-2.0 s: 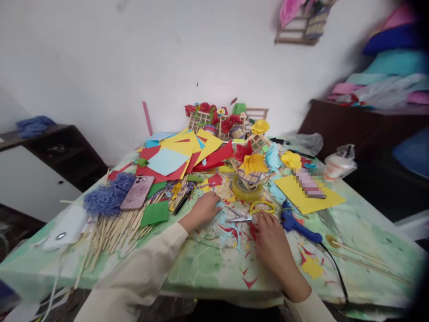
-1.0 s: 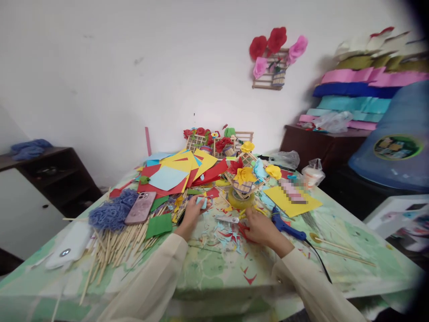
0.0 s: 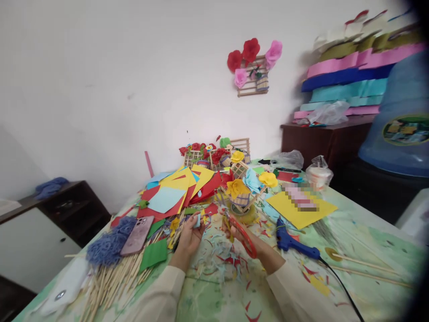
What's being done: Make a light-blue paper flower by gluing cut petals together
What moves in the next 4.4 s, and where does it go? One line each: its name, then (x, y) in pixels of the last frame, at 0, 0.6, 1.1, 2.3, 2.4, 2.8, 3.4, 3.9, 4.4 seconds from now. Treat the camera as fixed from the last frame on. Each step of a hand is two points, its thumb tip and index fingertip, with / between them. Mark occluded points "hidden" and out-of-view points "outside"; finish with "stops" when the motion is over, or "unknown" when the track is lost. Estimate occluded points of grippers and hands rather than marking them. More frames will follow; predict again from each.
scissors with red and yellow handles: (225, 230) (232, 229) (222, 240) (222, 248) stops
left hand: (198, 217)/(197, 212) (196, 215)/(195, 209) (194, 214)/(196, 209) (196, 217)/(196, 213) (195, 217)/(196, 213) (193, 216)/(193, 212) (199, 222)/(200, 213) (198, 223)/(199, 223) (200, 229)/(203, 229)

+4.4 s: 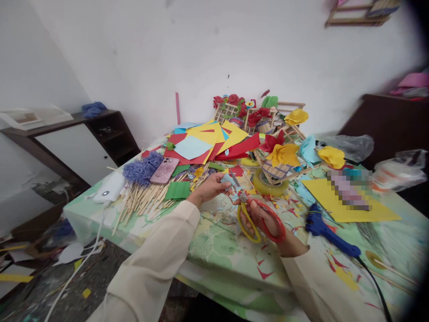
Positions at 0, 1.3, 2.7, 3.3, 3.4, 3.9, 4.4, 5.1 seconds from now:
scissors with red and yellow handles: (250, 208) (259, 214) stops
light-blue paper petal: (227, 181) (240, 193) (245, 196) (246, 195) (246, 196) (246, 194) (246, 193) (249, 193)
left hand: (231, 185)/(231, 185) (242, 199)/(237, 199) (248, 193)/(248, 198) (252, 199)/(249, 201) (252, 199)/(249, 201) (252, 198)/(249, 201) (251, 197)/(249, 199) (249, 193)/(246, 200)
right hand: (250, 201)/(235, 204) (252, 196)/(250, 198) (251, 195)/(250, 200) (251, 194)/(251, 200) (251, 194)/(251, 200) (250, 193)/(251, 198) (250, 193)/(250, 202) (249, 193)/(257, 206)

